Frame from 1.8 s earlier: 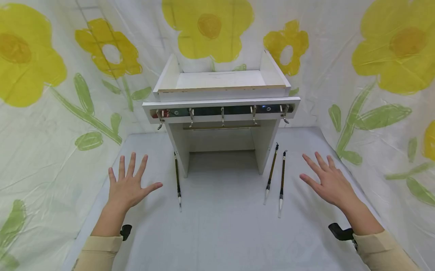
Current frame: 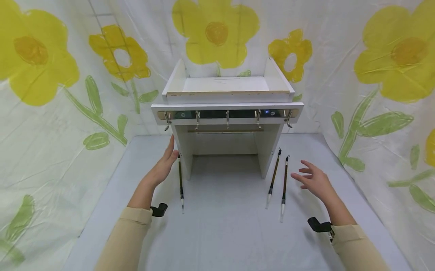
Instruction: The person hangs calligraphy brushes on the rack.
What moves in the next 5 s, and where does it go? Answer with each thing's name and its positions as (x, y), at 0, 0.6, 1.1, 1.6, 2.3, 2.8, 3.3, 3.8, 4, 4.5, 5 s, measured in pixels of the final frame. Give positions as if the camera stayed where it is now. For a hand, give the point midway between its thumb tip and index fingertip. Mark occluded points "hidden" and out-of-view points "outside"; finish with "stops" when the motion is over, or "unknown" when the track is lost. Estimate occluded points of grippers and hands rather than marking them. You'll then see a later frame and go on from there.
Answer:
reddish-brown calligraphy brush: (285, 186) (285, 186) (285, 186) (286, 185) (290, 187) (292, 182) (293, 176) (294, 167) (297, 162) (297, 159) (301, 155)
right hand: (293, 167) (290, 172) (286, 172) (284, 174) (289, 174) (289, 170) (289, 164) (292, 156) (294, 154) (294, 150) (297, 146)

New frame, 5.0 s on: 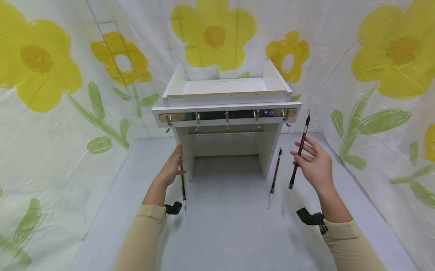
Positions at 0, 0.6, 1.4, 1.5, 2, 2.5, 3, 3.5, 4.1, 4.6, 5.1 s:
reddish-brown calligraphy brush: (300, 154) (301, 152) (283, 157) (281, 158) (272, 164) (264, 170) (263, 171) (263, 171) (257, 161) (255, 155) (253, 154)
right hand: (296, 145) (296, 144) (279, 151) (276, 153) (266, 159) (259, 164) (258, 163) (257, 161) (252, 157) (252, 154) (265, 154)

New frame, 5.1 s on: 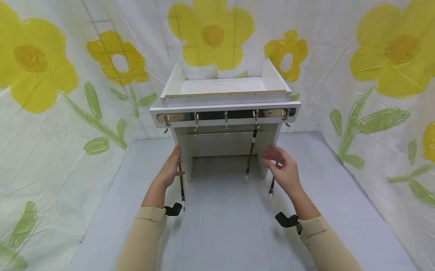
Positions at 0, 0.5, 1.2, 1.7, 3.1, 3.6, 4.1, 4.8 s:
brown calligraphy brush with white tip: (274, 178) (274, 178) (275, 174) (277, 175) (283, 163) (287, 154) (290, 148) (288, 149)
right hand: (264, 154) (280, 156) (275, 168) (276, 171) (279, 156) (282, 148) (282, 145) (278, 147)

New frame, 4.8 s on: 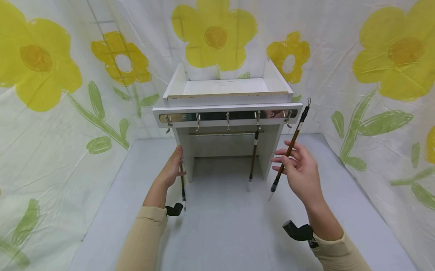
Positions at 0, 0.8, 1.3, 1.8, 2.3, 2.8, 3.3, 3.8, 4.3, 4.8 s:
brown calligraphy brush with white tip: (290, 150) (267, 159) (252, 167) (239, 173) (236, 175) (236, 175) (238, 176) (237, 174) (232, 161) (229, 156)
right hand: (279, 148) (256, 159) (242, 167) (229, 173) (226, 175) (226, 175) (228, 175) (227, 172) (225, 167) (230, 165)

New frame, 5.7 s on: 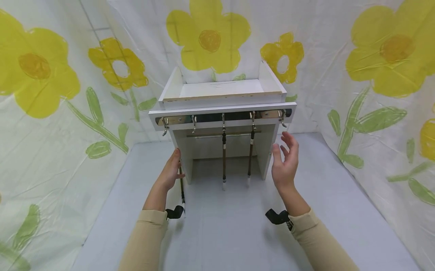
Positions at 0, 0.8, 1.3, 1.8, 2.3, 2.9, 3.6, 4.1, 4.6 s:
brown calligraphy brush with white tip: (181, 184) (181, 184) (181, 184) (181, 184) (183, 186) (181, 185) (171, 183) (162, 173) (157, 166)

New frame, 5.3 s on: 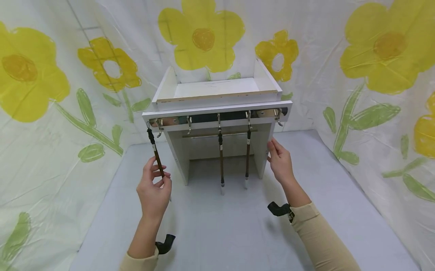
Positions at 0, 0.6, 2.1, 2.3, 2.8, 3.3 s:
brown calligraphy brush with white tip: (158, 162) (181, 171) (190, 180) stops
left hand: (159, 166) (179, 174) (193, 177) stops

